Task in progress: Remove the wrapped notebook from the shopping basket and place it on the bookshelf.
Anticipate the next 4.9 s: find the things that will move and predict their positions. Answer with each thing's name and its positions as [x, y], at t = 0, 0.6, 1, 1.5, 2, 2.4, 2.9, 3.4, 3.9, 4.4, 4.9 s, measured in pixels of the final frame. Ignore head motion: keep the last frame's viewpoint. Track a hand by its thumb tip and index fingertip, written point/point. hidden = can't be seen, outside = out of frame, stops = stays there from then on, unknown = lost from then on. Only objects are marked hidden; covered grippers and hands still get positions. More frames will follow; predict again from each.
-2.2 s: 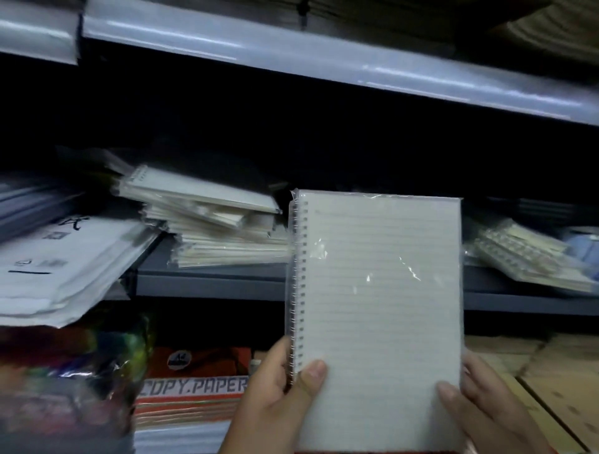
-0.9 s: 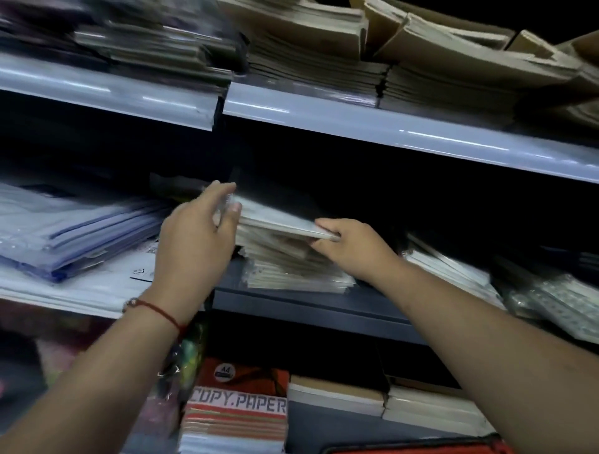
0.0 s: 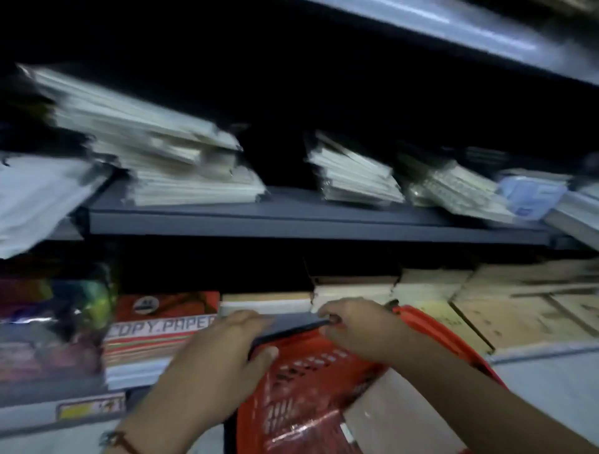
wrapped white lined spiral notebook: [402, 419] [402, 419] [393, 424] [353, 385] [340, 314] [277, 233] [173, 156] [158, 83] [171, 109] stops
left hand: [282, 341]/[281, 308] [295, 411]/[288, 401] [300, 397]/[295, 390] [310, 386]/[304, 371] [292, 349]/[296, 339] [234, 300]/[234, 275] [117, 172]/[122, 144] [93, 68]/[79, 33] [100, 122]/[55, 62] [309, 393]/[315, 372] [296, 406]/[295, 399]
right hand: [321, 325]/[321, 324] [423, 405]/[431, 389] [404, 407]/[408, 382] [379, 357]/[374, 360] [382, 276]/[373, 262] [318, 318]/[317, 295] [264, 211]/[252, 206] [205, 86]/[233, 93] [229, 145]/[252, 128] [361, 390]/[361, 393] [424, 382]/[428, 368]

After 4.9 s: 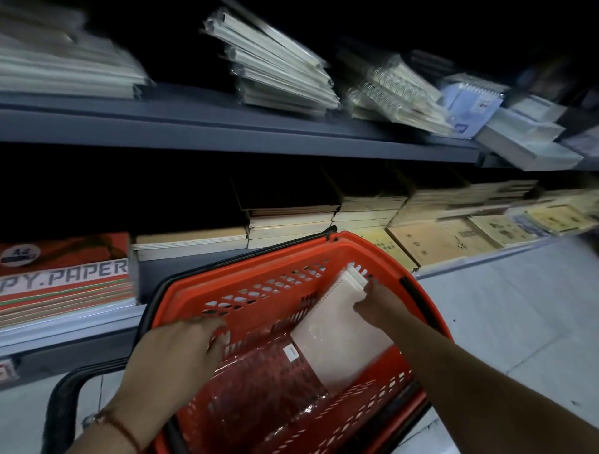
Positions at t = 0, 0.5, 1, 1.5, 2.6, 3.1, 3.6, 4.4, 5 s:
wrapped white spiral notebook: [341, 332] [335, 338] [314, 345] [246, 296] outside outside outside outside outside
left hand: [221, 345]/[221, 338] [228, 333]/[229, 319] [227, 327]/[230, 313] [230, 313]/[223, 302] outside unknown
right hand: [357, 303]/[362, 289] [347, 315]/[356, 304] [321, 320]/[324, 308] [280, 254]/[280, 256] [219, 108]/[199, 91] outside outside [289, 301]/[289, 299] [345, 319]/[357, 293]

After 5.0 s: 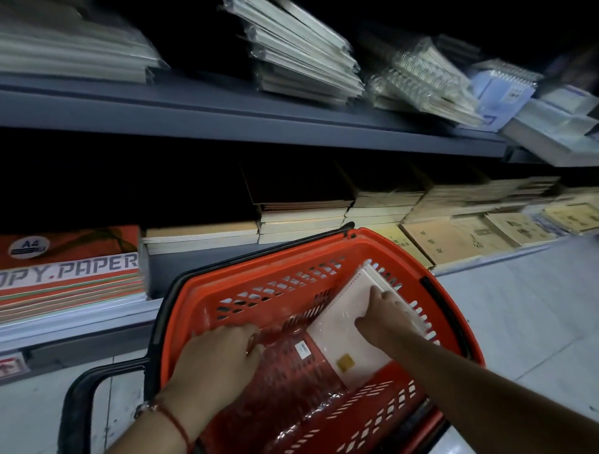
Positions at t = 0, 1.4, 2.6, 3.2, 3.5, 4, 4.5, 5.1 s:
wrapped spiral notebook with yellow sticker: [360, 328] [304, 295] outside hidden hidden hidden hidden hidden
wrapped white grid spiral notebook: hidden [354, 346] [354, 346] [354, 346] [354, 346] [354, 346] [354, 346] [364, 339]
left hand: [267, 341]/[261, 332] [273, 313]/[261, 298] outside unknown
right hand: [361, 319]/[373, 292] [328, 274]/[326, 278] [241, 127]/[234, 94] outside outside [189, 141]/[184, 112] [377, 320]/[385, 309] [385, 330]/[385, 320]

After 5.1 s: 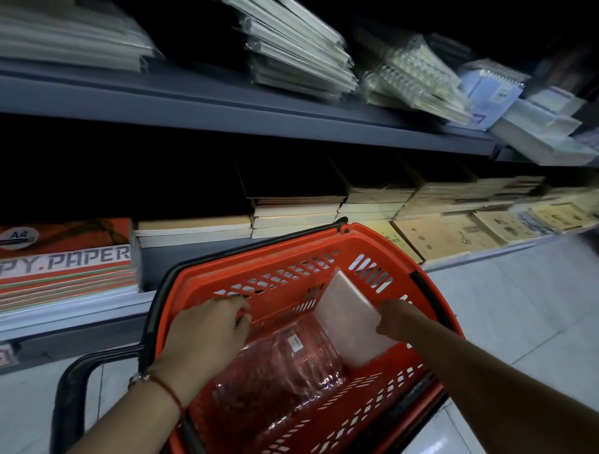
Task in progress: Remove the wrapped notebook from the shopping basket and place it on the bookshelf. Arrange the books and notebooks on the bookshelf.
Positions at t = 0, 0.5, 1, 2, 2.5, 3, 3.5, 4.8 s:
wrapped white grid spiral notebook: [354, 320] [307, 327] [318, 263] outside outside outside outside hidden
left hand: [251, 307]/[252, 299] [249, 308]/[249, 295] [256, 284]/[254, 272] outside unknown
right hand: [375, 323]/[375, 313] [352, 259]/[350, 266] [385, 181]/[355, 187] [244, 54]/[221, 26] outside outside outside unknown

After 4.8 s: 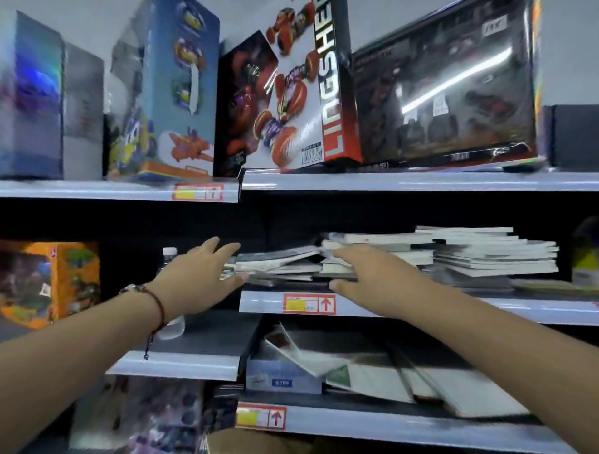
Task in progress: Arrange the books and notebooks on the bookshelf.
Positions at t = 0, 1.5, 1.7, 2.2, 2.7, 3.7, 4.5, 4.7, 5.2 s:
stack of thin notebooks with grey pagoda cover: [276, 264] [260, 265] [261, 263] [257, 264] [259, 262] [266, 269] [253, 267] stops
left hand: [250, 273]/[238, 241] [248, 276]/[239, 247] [251, 274]/[242, 246] [243, 274]/[242, 253] [241, 267]/[242, 248] [251, 251]/[246, 244] [231, 273]/[238, 250] [227, 271]/[232, 252] [231, 269]/[237, 268]
right hand: [329, 280]/[328, 245] [277, 270]/[286, 255] [272, 266]/[282, 256] [269, 279]/[276, 255] [267, 271]/[275, 255] [292, 268]/[296, 259] [270, 272]/[281, 256] [264, 270]/[278, 257] [259, 285]/[274, 260]

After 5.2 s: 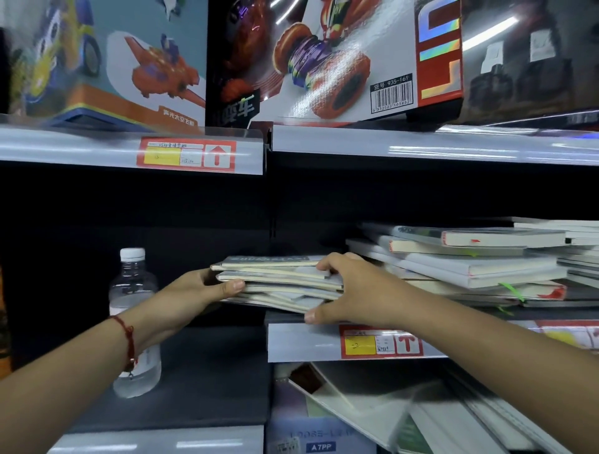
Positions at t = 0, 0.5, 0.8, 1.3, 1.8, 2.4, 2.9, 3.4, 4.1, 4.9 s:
stack of thin notebooks with grey pagoda cover: [279, 281] [289, 283] [287, 283] [289, 282] [286, 282] [298, 279] stops
left hand: [249, 287]/[247, 278] [260, 285]/[248, 279] [254, 287]/[252, 277] [261, 296]/[249, 286] [272, 308]/[265, 280] [289, 301]/[267, 268] [281, 299]/[269, 273] [267, 258]/[244, 244] [282, 292]/[277, 269] [277, 301]/[245, 243]
right hand: [303, 314]/[313, 268] [333, 303]/[325, 263] [333, 297]/[324, 257] [352, 297]/[331, 254] [350, 295]/[335, 265] [360, 273]/[341, 257] [338, 291]/[338, 265] [321, 282]/[337, 259] [321, 269]/[346, 282] [365, 293]/[354, 294]

